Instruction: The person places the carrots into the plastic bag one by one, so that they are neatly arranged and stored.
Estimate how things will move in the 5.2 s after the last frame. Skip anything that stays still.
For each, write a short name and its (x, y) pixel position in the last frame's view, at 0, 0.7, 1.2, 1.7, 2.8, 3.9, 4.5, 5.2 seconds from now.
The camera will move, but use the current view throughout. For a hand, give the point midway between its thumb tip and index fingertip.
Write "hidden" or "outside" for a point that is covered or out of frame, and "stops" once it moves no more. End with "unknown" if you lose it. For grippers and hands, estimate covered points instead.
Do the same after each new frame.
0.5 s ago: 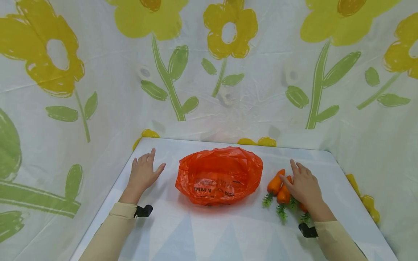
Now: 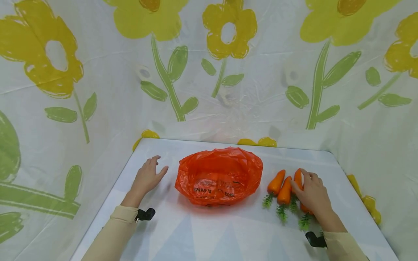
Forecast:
orange carrot with green leaves: hidden (317, 204) (317, 204) (317, 203) (316, 205) (316, 204) (317, 202) (315, 195)
left hand: (161, 163) (171, 163) (176, 166) (180, 167) (185, 178) (187, 181) (187, 178) (188, 175)
right hand: (296, 177) (308, 187) (315, 192) (314, 195) (312, 202) (311, 202) (314, 200) (313, 194)

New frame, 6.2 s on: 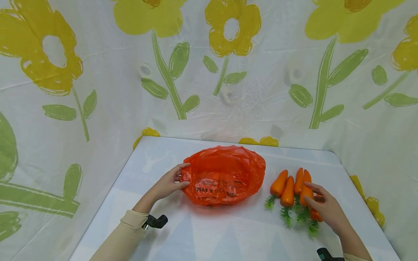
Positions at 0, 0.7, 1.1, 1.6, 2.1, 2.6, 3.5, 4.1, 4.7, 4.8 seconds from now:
orange carrot with green leaves: (306, 189) (295, 185) (290, 181) (284, 178) (279, 175) (276, 173) (268, 168) (262, 168) (254, 170) (251, 171)
right hand: (304, 190) (291, 186) (287, 183) (280, 179) (276, 177) (273, 174) (265, 170) (258, 172) (250, 174) (248, 174)

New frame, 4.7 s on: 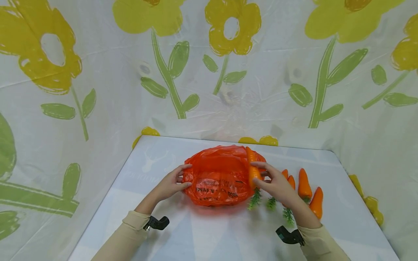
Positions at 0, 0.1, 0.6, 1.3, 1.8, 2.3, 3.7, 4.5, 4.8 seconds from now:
orange carrot with green leaves: (254, 170) (251, 170) (245, 172) (237, 176) (231, 177) (228, 176) (218, 171) (210, 175) (208, 175)
right hand: (250, 173) (248, 173) (241, 174) (233, 176) (228, 178) (225, 177) (214, 167) (205, 172) (203, 174)

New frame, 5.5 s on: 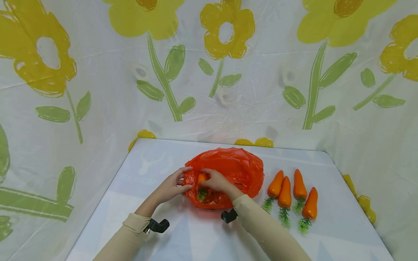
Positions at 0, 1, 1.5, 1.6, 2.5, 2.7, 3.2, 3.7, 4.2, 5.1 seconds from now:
right hand: (197, 178) (197, 178) (199, 177) (200, 177) (203, 178) (206, 177) (210, 178) (216, 178) (220, 178) (233, 179)

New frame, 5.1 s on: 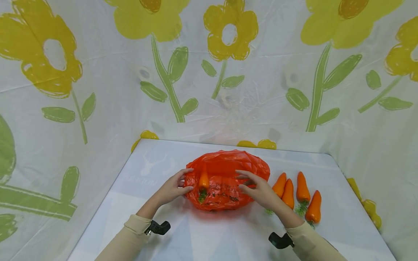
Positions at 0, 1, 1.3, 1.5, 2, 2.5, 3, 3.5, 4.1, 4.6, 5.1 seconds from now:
right hand: (235, 181) (248, 182) (252, 183) (254, 184) (259, 186) (267, 188) (278, 189) (288, 191) (299, 193) (306, 195) (313, 200)

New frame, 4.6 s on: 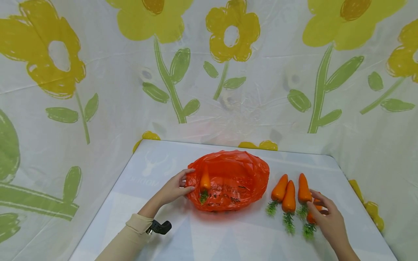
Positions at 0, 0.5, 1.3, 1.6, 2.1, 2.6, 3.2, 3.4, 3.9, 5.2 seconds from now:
orange carrot with green leaves: (314, 210) (314, 210) (315, 209) (315, 209) (316, 209) (316, 209) (317, 208) (318, 208) (319, 205) (311, 200)
right hand: (308, 196) (314, 202) (309, 211) (309, 210) (310, 210) (312, 210) (314, 210) (316, 209) (317, 205) (310, 201)

